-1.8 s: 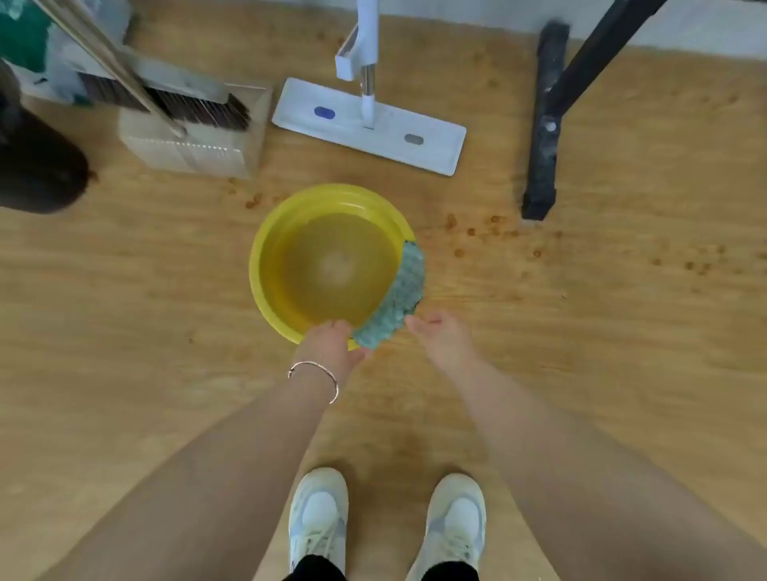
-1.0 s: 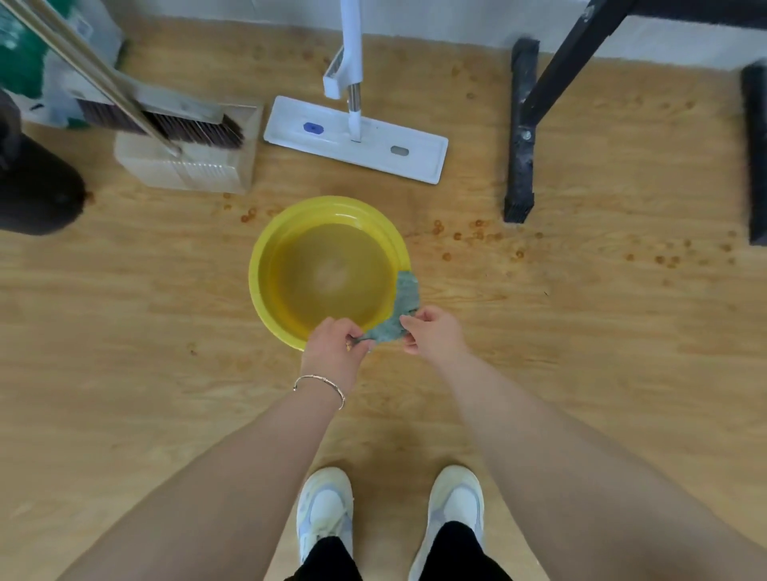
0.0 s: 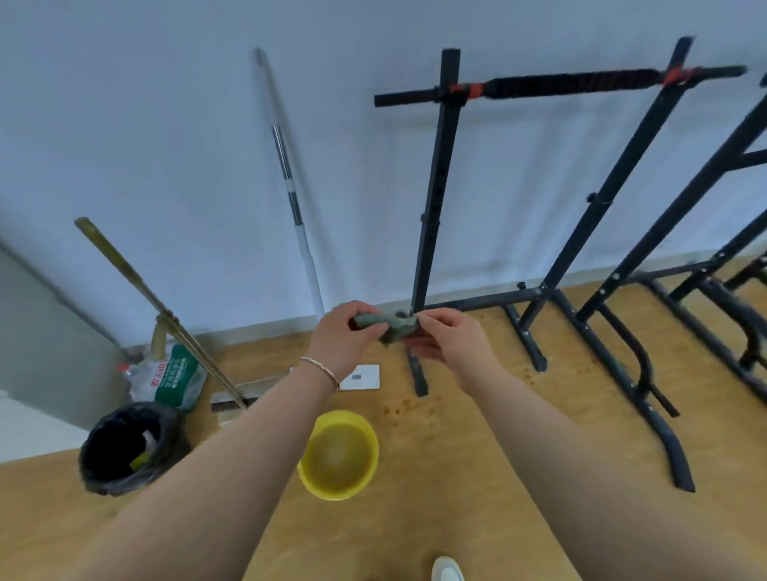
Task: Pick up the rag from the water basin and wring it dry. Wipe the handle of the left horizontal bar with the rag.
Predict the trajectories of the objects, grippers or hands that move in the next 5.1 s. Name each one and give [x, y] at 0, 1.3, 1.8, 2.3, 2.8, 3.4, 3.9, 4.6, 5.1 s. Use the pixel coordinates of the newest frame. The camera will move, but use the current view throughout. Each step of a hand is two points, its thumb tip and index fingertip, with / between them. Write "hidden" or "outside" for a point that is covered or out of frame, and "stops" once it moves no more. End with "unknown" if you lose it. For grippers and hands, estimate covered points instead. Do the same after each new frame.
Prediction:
green rag: [388, 325] [470, 168] [443, 133] [433, 104] [412, 100] [427, 111] [422, 122] [423, 123] [417, 128]
left hand: [385, 323]/[382, 316] [451, 135]/[456, 138] [409, 92]/[413, 94] [390, 78]/[393, 81] [379, 65]/[382, 70] [436, 98]/[419, 95] [435, 99]/[416, 102] [432, 105]/[411, 106] [439, 90]/[415, 115]
right hand: [422, 318]/[414, 320] [487, 137]/[489, 143] [441, 92]/[444, 95] [454, 63]/[454, 68] [447, 58]/[445, 54] [445, 66]/[453, 74] [456, 84]/[473, 96] [449, 85]/[472, 99] [449, 86]/[471, 105]

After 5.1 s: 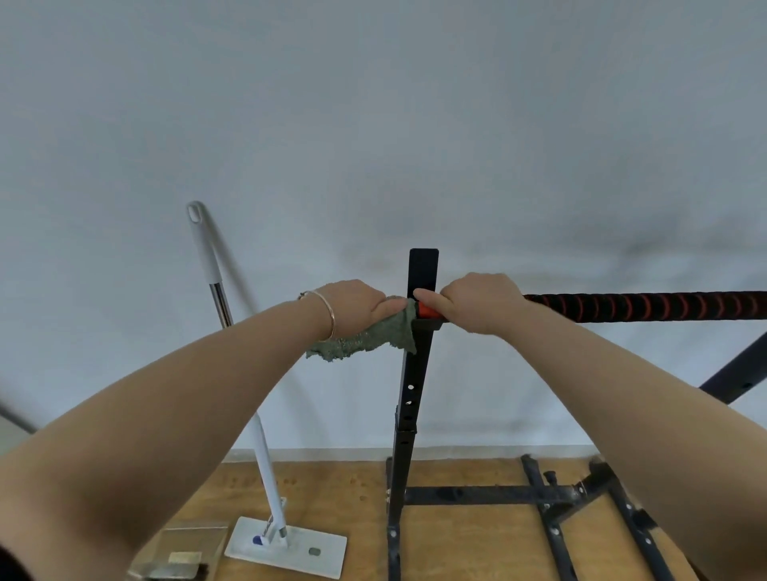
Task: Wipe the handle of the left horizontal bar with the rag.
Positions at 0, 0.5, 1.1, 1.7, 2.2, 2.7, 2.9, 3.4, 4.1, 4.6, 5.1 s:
green rag: [374, 334] [366, 345] [362, 339] [365, 337] [365, 327] [345, 318] [361, 316] [451, 319] [445, 342] [463, 328] [434, 327]
left hand: [403, 299]/[369, 321] [405, 318]/[366, 324] [405, 308]/[362, 316] [394, 308]/[352, 320] [364, 294]/[344, 309] [337, 291]/[330, 281] [349, 289]/[342, 291] [408, 282]/[404, 262] [397, 302]/[366, 314] [409, 286]/[362, 284] [401, 285]/[358, 304]
right hand: [420, 294]/[459, 314] [473, 323]/[452, 295] [465, 323]/[453, 297] [439, 299]/[430, 285] [384, 301]/[403, 305] [386, 287]/[392, 296] [410, 262]/[410, 273] [459, 238]/[452, 248] [422, 305]/[416, 297] [421, 308]/[443, 306] [413, 305]/[440, 295]

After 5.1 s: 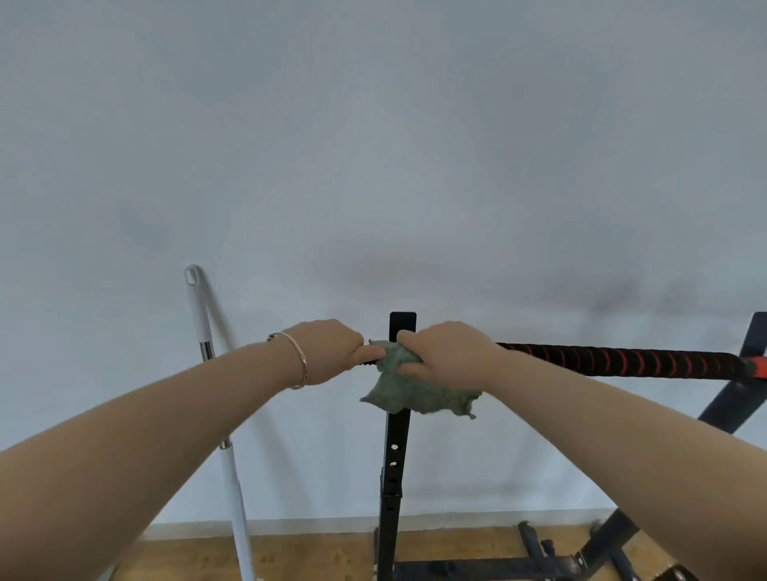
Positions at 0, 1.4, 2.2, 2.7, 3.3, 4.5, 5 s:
green rag: [413, 386] [429, 384] [443, 383] [451, 385] [488, 360] [524, 362] [502, 369]
left hand: [382, 345]/[342, 363] [337, 369]/[333, 362] [353, 355]/[350, 358] [439, 358]/[432, 359] [453, 342]/[472, 312] [534, 382]/[513, 340] [494, 342]/[482, 355]
right hand: [393, 365]/[418, 354] [394, 339]/[418, 370] [430, 374]/[451, 374] [464, 349]/[467, 357] [529, 325]/[528, 319] [547, 342]/[569, 379] [549, 340]/[546, 345]

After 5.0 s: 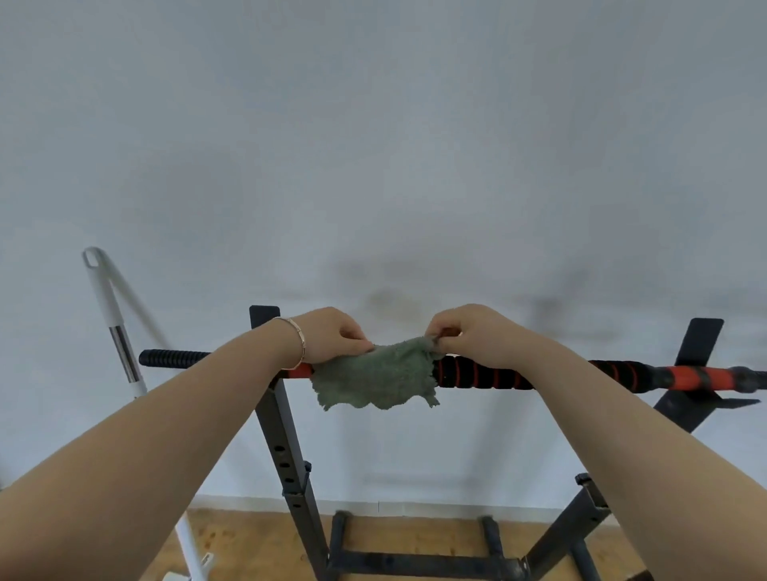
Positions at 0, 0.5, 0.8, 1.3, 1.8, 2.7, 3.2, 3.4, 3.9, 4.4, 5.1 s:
green rag: [376, 374] [411, 380] [396, 386] [401, 392] [381, 404] [399, 390] [397, 392] [402, 391] [417, 387] [447, 384] [459, 386]
left hand: [372, 343]/[362, 356] [421, 408]/[420, 350] [416, 390]/[393, 364] [425, 397]/[396, 381] [424, 396]/[397, 387] [433, 374]/[392, 375] [436, 369]/[395, 375] [435, 374]/[395, 374] [430, 341]/[395, 368] [476, 359]/[442, 352] [480, 393]/[432, 370]
right hand: [435, 343]/[429, 349] [437, 341]/[456, 365] [442, 345]/[463, 370] [438, 354]/[465, 399] [459, 374]/[470, 375] [443, 350]/[491, 393] [466, 349]/[501, 377] [449, 348]/[491, 393] [465, 344]/[498, 387] [481, 355]/[501, 390] [490, 354]/[506, 383]

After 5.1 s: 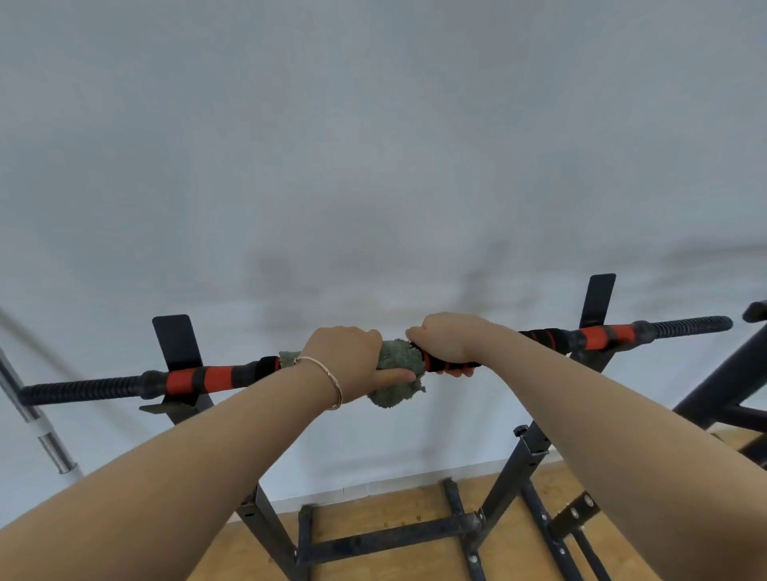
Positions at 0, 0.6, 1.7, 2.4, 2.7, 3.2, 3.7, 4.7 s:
green rag: [392, 369] [376, 387] [403, 365] [401, 373] [376, 367] [364, 361] [441, 339] [440, 347]
left hand: [412, 372]/[364, 357] [411, 366]/[369, 373] [408, 331]/[391, 347] [427, 327]/[385, 365] [380, 330]/[362, 337] [368, 345]/[351, 340] [421, 328]/[404, 314] [342, 349]/[352, 325]
right hand: [420, 333]/[437, 358] [404, 333]/[447, 369] [426, 324]/[462, 368] [468, 330]/[482, 359] [415, 321]/[454, 346] [396, 327]/[399, 332] [476, 285]/[471, 284] [410, 351]/[420, 348]

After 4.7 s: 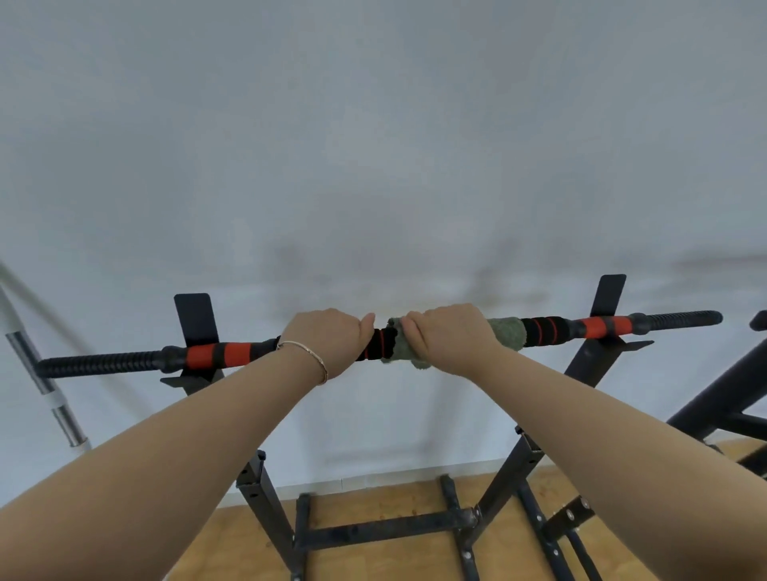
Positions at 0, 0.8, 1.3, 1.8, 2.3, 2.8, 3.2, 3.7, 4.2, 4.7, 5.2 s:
green rag: [449, 339] [435, 351] [430, 358] [427, 352] [433, 343] [447, 349] [478, 352] [458, 349] [463, 359] [475, 341] [436, 361]
left hand: [354, 335]/[364, 313] [373, 319]/[348, 353] [357, 332]/[355, 323] [386, 320]/[368, 345] [364, 334]/[369, 330] [403, 327]/[393, 333] [390, 344]/[396, 332] [401, 321]/[388, 351] [383, 308]/[375, 324] [353, 332]/[344, 356] [345, 337]/[346, 333]
right hand: [420, 341]/[430, 339] [400, 328]/[429, 338] [401, 313]/[435, 341] [436, 335]/[449, 338] [443, 324]/[456, 329] [482, 348]/[469, 332] [450, 324]/[465, 344] [443, 323]/[457, 340] [439, 316]/[453, 330] [419, 340]/[417, 341] [405, 324]/[418, 348]

